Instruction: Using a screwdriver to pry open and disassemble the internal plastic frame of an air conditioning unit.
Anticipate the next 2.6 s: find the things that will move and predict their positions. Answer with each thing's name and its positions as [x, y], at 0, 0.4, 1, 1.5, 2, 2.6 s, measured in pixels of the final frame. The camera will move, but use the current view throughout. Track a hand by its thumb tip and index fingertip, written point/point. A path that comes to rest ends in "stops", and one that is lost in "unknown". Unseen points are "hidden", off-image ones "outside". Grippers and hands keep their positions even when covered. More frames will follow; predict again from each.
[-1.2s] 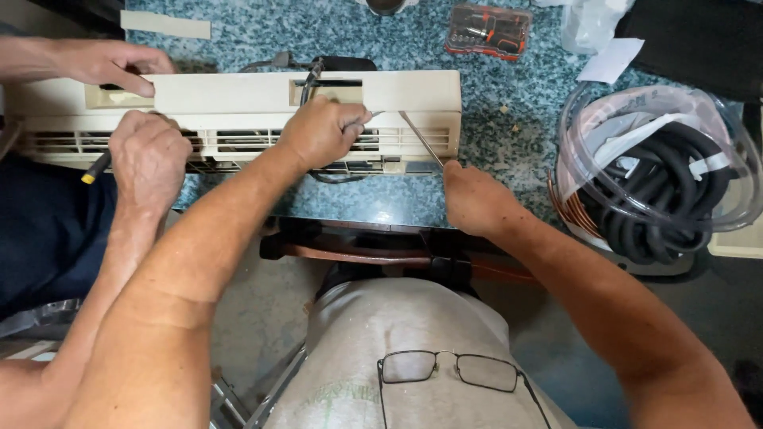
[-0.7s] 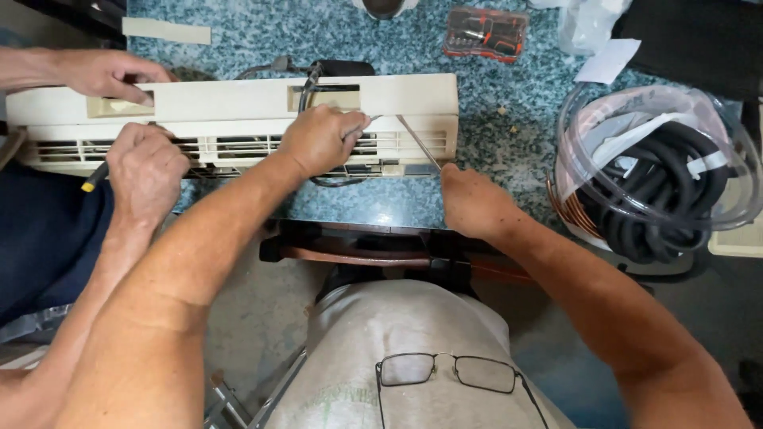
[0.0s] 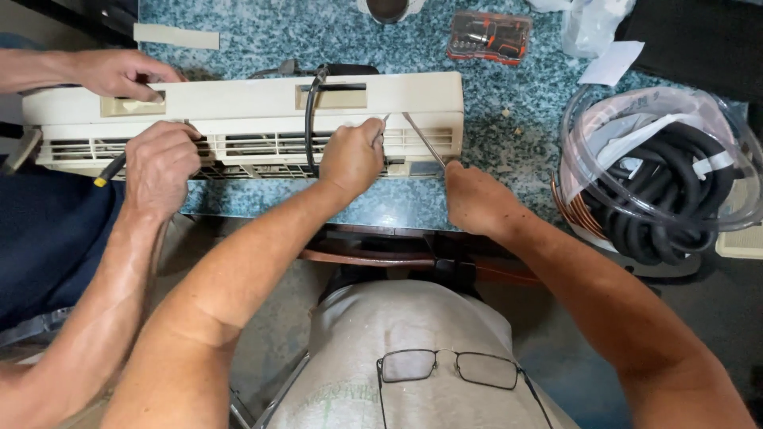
long screwdriver with blue handle: [445, 168] [446, 167] [463, 163] [465, 157] stops
left hand: [380, 143]/[384, 137] [375, 135]/[380, 139] stops
right hand: [460, 192]/[454, 190] [464, 191]/[455, 197] [479, 185]/[480, 202] [482, 170]/[484, 187] [492, 169]/[490, 182] [487, 179]/[486, 186]

